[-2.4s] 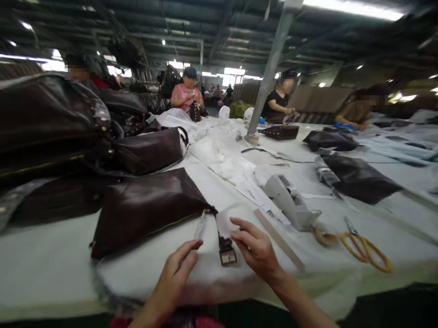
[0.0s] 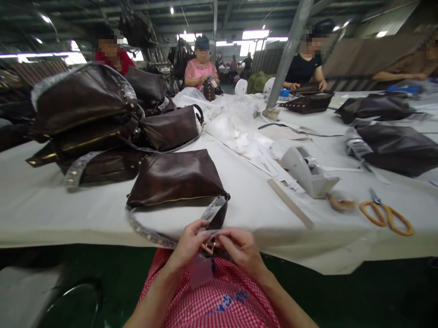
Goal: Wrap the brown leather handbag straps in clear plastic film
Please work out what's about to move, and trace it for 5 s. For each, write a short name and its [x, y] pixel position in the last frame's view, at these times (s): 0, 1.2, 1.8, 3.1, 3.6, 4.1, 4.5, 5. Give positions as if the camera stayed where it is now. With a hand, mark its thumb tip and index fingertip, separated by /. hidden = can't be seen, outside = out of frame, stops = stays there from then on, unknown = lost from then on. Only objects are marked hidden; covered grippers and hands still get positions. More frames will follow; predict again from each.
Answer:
brown leather handbag with buckle strap: [177, 179] [171, 182] [173, 183] [172, 187] [169, 187] [172, 185] stops
clear plastic film sleeve: [203, 260] [209, 199] [195, 271] [180, 287] [194, 273] [203, 275] [204, 280] [192, 283]
left hand: [215, 234]/[213, 226] [215, 194]/[218, 196] [206, 263]/[205, 250] [181, 267]/[182, 276] [193, 264]/[193, 272] [204, 272]/[206, 266] [205, 277]/[206, 278] [196, 274]/[189, 279]
right hand: [220, 234]/[215, 236] [219, 235]/[219, 239] [212, 247]/[211, 240] [210, 258]/[212, 236] [205, 265]/[203, 266] [208, 263]/[214, 273] [205, 266]/[216, 277] [223, 243]/[226, 243]

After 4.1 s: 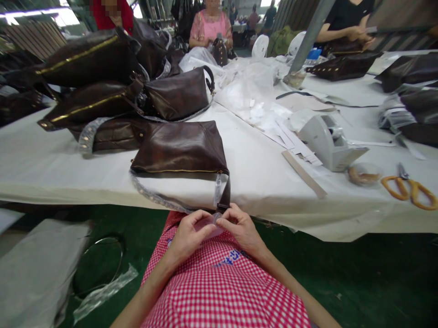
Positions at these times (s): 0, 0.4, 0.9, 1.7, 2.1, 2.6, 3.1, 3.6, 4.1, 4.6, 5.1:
clear plastic film sleeve: [213, 230] [214, 233] [203, 235] [205, 241] [211, 239] [214, 239] [212, 241] [211, 237] [212, 235] [217, 232] [219, 231]
left hand: [214, 227]/[215, 223] [215, 231]/[215, 232] [206, 228]/[200, 232] [205, 239]/[199, 243] [209, 237]/[203, 241] [213, 239]/[203, 240] [210, 230]/[202, 236] [206, 225]/[205, 233] [208, 225]/[209, 229] [214, 219]/[209, 225] [224, 228]/[227, 233]
right hand: [218, 220]/[223, 228] [215, 222]/[225, 232] [233, 204]/[235, 206] [231, 211]/[230, 205] [227, 209]/[227, 204] [225, 208]/[225, 203] [221, 209]/[222, 205] [222, 208]/[221, 203] [222, 207]/[220, 203] [224, 204]/[224, 199] [226, 200]/[226, 197]

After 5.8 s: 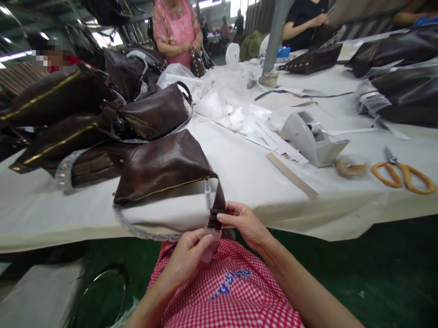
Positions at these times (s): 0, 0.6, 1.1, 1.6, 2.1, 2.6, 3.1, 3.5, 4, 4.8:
clear plastic film sleeve: [210, 246] [216, 242] [218, 238] [216, 232] [221, 232] [222, 234] [221, 232] [218, 232] [217, 233] [211, 234]
left hand: [215, 236]/[221, 241] [223, 221]/[228, 223] [225, 224]/[228, 220] [219, 220]/[213, 202] [224, 215]/[221, 206] [224, 215]/[223, 210] [222, 215]/[221, 211] [220, 215]/[219, 212] [219, 215]/[218, 212] [212, 215]/[213, 219]
right hand: [217, 218]/[215, 214] [220, 212]/[218, 213] [222, 211]/[218, 212] [221, 210]/[221, 209] [229, 220]/[230, 217] [232, 221]/[226, 224] [233, 219]/[231, 220] [229, 220]/[227, 224] [232, 219]/[227, 221] [216, 220]/[219, 212]

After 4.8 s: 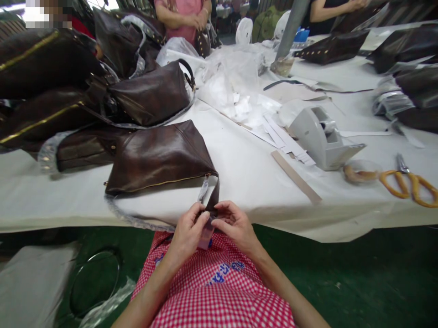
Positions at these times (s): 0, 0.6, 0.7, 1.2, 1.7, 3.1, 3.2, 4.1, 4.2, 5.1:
clear plastic film sleeve: [207, 234] [208, 227] [209, 227] [209, 224] [209, 229] [211, 225] [211, 226] [220, 256] [216, 256] [209, 254]
left hand: [209, 214]/[210, 217] [207, 226]/[210, 232] [208, 226]/[210, 231] [208, 223]/[207, 206] [212, 221]/[209, 214] [215, 224]/[214, 219] [215, 224]/[213, 219] [227, 213]/[230, 216] [225, 213]/[228, 218] [222, 213]/[229, 219]
right hand: [213, 220]/[216, 211] [215, 210]/[218, 215] [216, 209]/[220, 209] [214, 209]/[220, 212] [220, 221]/[221, 220] [220, 222]/[219, 221] [220, 222]/[219, 223] [236, 212]/[239, 217] [236, 212]/[236, 216] [233, 214]/[230, 217]

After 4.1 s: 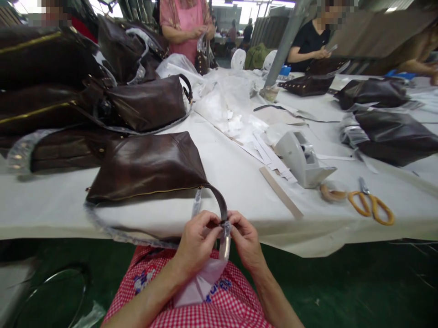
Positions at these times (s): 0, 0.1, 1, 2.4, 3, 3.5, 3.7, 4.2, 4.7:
brown leather handbag with buckle strap: [149, 169] [147, 170] [148, 169] [155, 169] [160, 171] [161, 172] [159, 171] [160, 169] [155, 169]
clear plastic film sleeve: [209, 273] [205, 273] [197, 271] [193, 254] [198, 255] [201, 245] [198, 247] [202, 246] [208, 247]
left hand: [218, 227]/[221, 230] [216, 226]/[219, 232] [213, 226]/[219, 233] [202, 223]/[202, 230] [201, 225]/[193, 228] [203, 228]/[205, 237] [201, 226]/[200, 234] [204, 225]/[203, 234] [204, 225]/[205, 232]
right hand: [227, 226]/[229, 231] [226, 226]/[226, 230] [224, 228]/[220, 231] [211, 220]/[206, 227] [213, 230]/[208, 228] [212, 231]/[210, 236] [211, 232]/[210, 236] [217, 228]/[215, 235] [221, 227]/[220, 232]

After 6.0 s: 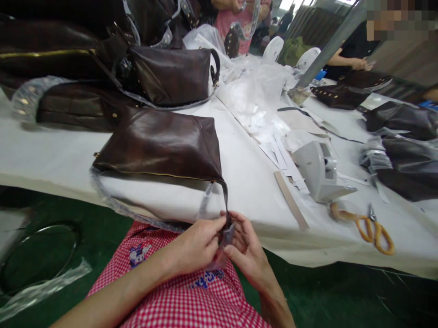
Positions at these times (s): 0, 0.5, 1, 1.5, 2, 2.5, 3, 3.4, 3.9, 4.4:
clear plastic film sleeve: [223, 248] [230, 272] [231, 269] [209, 259] [204, 257] [207, 257] [204, 261] [217, 238] [196, 244] [208, 255]
left hand: [218, 239]/[233, 238] [234, 224]/[239, 232] [231, 224]/[235, 231] [218, 221]/[224, 227] [216, 220]/[220, 227] [222, 225]/[234, 225] [225, 224]/[230, 227] [222, 218]/[226, 227] [217, 208]/[217, 215] [218, 209]/[217, 216]
right hand: [222, 244]/[229, 214] [240, 230]/[236, 210] [239, 228]/[234, 210] [231, 228]/[229, 226] [230, 226]/[231, 225] [234, 226]/[238, 232] [233, 226]/[236, 239] [231, 223]/[233, 233] [226, 214]/[224, 218] [230, 219]/[226, 215]

